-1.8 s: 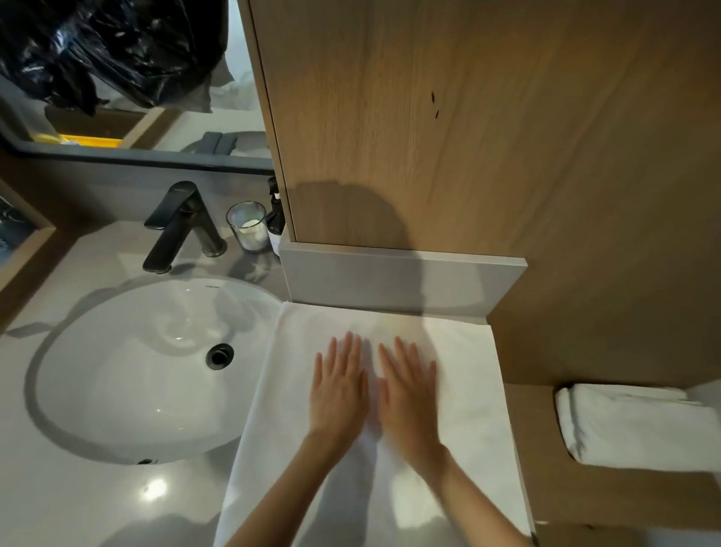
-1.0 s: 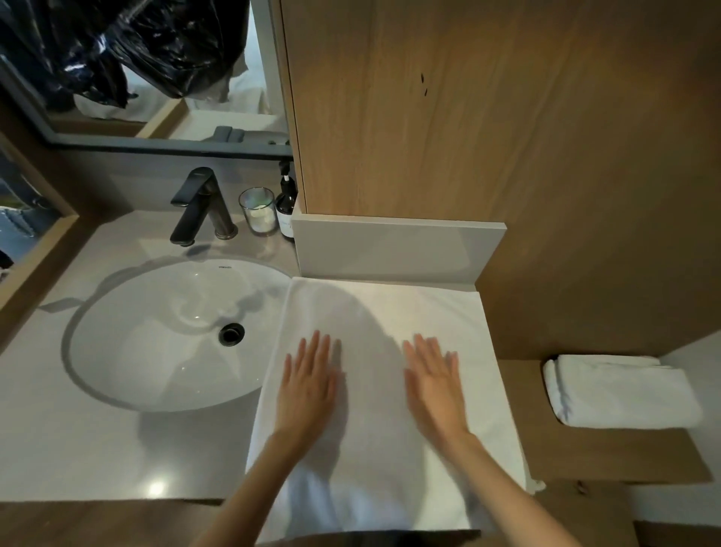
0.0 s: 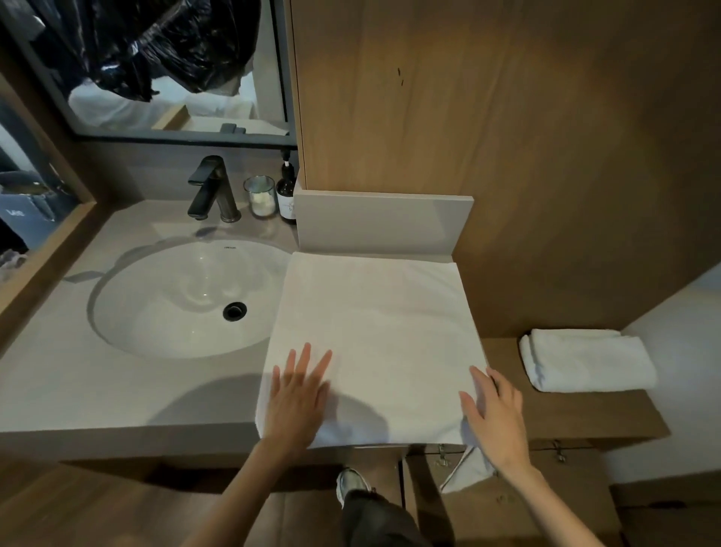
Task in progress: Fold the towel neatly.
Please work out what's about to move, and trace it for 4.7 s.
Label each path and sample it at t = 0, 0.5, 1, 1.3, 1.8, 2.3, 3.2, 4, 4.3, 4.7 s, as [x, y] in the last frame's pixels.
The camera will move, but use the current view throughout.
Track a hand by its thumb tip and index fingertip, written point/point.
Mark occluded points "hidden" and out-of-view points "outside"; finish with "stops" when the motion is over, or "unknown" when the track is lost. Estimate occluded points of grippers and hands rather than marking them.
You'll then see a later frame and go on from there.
white hand towel: [374, 338] [376, 344] [379, 347] [377, 348] [376, 361] [383, 360] [383, 358] [381, 360] [384, 358] [398, 380]
left hand: [327, 378]/[325, 357] [345, 403]/[338, 363] [349, 416]/[337, 381] [345, 427]/[335, 375] [319, 408]/[315, 397] [343, 344]/[352, 338] [362, 341]/[360, 317] [291, 337]/[274, 319] [284, 334]/[277, 316] [301, 372]/[311, 357]
right hand: [463, 394]/[471, 368] [472, 421]/[489, 424] [487, 444]/[502, 414] [394, 433]/[384, 388] [427, 393]/[431, 388] [411, 386]/[419, 359] [374, 338]/[365, 321] [461, 314]/[468, 301] [472, 315]/[476, 287] [502, 355]/[494, 331]

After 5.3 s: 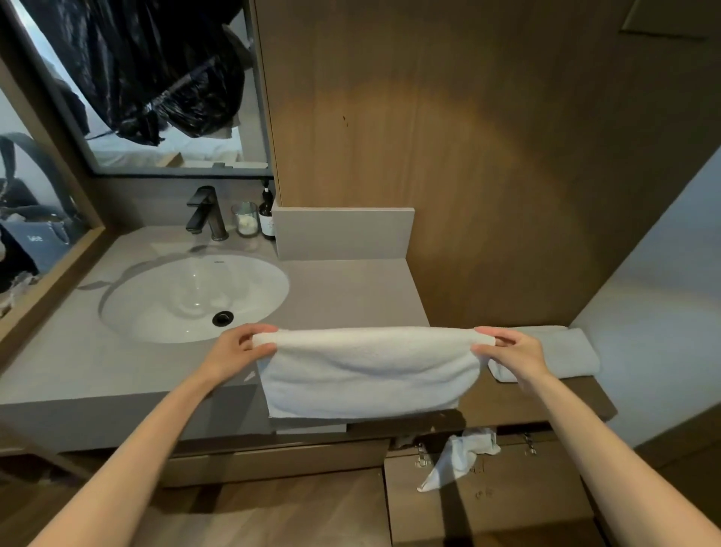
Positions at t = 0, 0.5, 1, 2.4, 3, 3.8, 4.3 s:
white hand towel: [370, 368] [390, 359] [353, 261] [345, 323] [343, 319] stops
left hand: [273, 345]/[276, 332] [274, 318]/[272, 314] [233, 215]/[227, 209] [317, 355]/[311, 343] [301, 321]/[296, 321] [328, 342]/[338, 319] [336, 340]/[335, 323]
right hand: [472, 346]/[476, 330] [506, 327]/[506, 322] [464, 218]/[467, 217] [372, 347]/[375, 325] [397, 329]/[407, 318] [411, 311]/[431, 297] [346, 326]/[344, 310]

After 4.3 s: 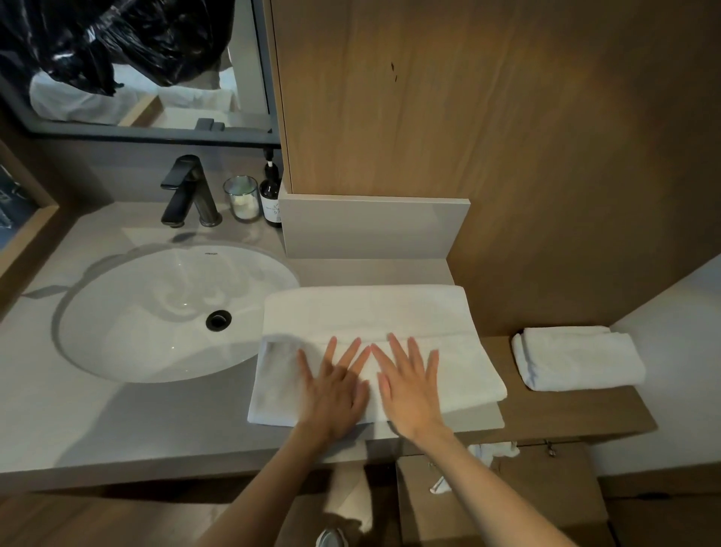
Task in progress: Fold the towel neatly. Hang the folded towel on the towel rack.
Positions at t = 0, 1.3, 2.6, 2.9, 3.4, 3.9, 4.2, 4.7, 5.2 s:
white hand towel: [372, 351] [386, 391] [373, 357] [377, 357] [377, 359] [374, 359] [384, 372] [445, 404] outside
left hand: [365, 384]/[361, 354] [278, 447]/[309, 419] [270, 327]/[258, 321] [374, 351]/[368, 319] [330, 356]/[322, 321] [315, 360]/[307, 325] [321, 374]/[312, 340] [381, 399]/[365, 356] outside
right hand: [380, 369]/[374, 341] [488, 427]/[463, 414] [473, 341]/[484, 320] [370, 360]/[371, 321] [419, 363]/[428, 329] [451, 354]/[464, 333] [464, 372]/[476, 350] [549, 379]/[548, 352] outside

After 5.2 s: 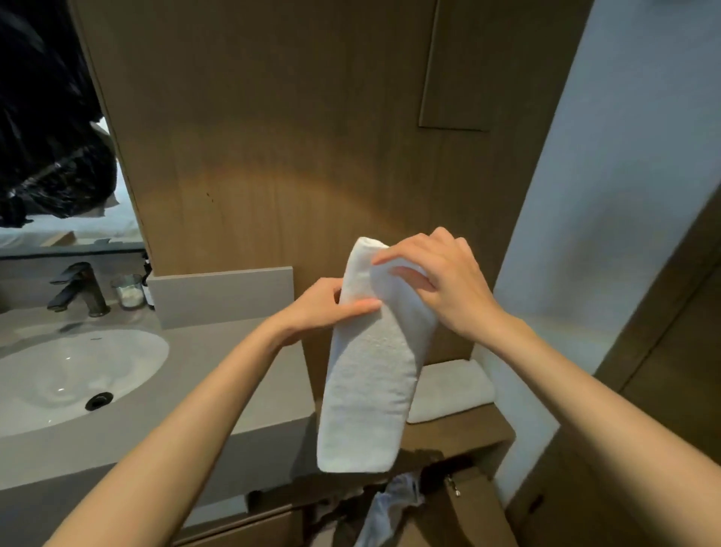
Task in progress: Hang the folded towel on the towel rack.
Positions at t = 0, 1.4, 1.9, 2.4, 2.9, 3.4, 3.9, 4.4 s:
white hand towel: [372, 355] outside outside outside outside outside outside outside
left hand: [380, 304]/[378, 301] outside outside outside outside outside outside outside
right hand: [398, 277]/[378, 262] outside outside outside outside outside outside outside

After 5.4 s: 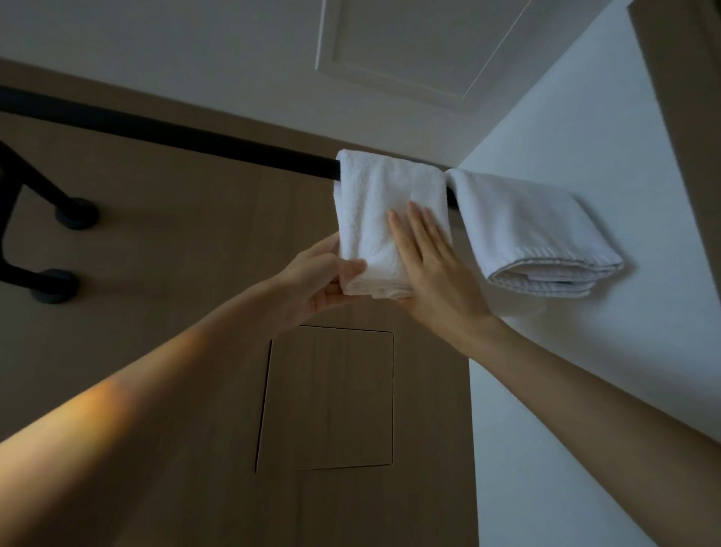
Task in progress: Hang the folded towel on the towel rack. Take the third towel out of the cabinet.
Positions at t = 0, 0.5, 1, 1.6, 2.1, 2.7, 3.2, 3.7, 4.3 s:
white hand towel: [390, 223] [422, 228] [421, 225] [434, 224] [429, 227] [402, 281] hidden hidden hidden
left hand: [366, 268]/[371, 239] [399, 273]/[402, 242] [402, 271]/[393, 245] [426, 276]/[420, 230] [378, 272]/[354, 225] [242, 533]/[262, 444] unknown
right hand: [395, 291]/[400, 216] [447, 294]/[424, 230] [447, 303]/[433, 230] [453, 283]/[429, 217] [454, 303]/[434, 238] outside/[346, 454] unknown

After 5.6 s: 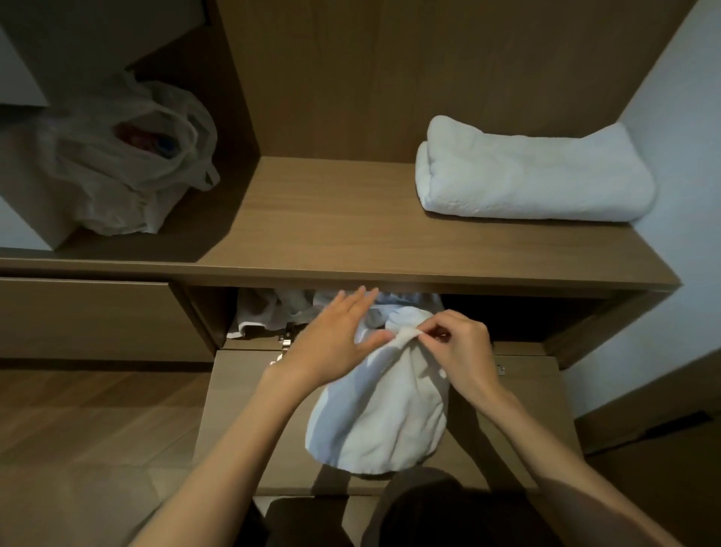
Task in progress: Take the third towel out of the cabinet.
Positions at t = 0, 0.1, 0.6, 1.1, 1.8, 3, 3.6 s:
white towel with tag: [381, 400] [396, 404] [408, 384] [397, 345] [468, 190] hidden hidden
left hand: [389, 331]/[374, 283] [399, 372]/[385, 309] [364, 346]/[355, 355] [366, 271]/[370, 272] [371, 192]/[388, 199] unknown
right hand: [417, 336]/[420, 334] [424, 327]/[424, 325] [442, 301]/[436, 294] [392, 342]/[394, 333] [505, 127]/[482, 137] unknown

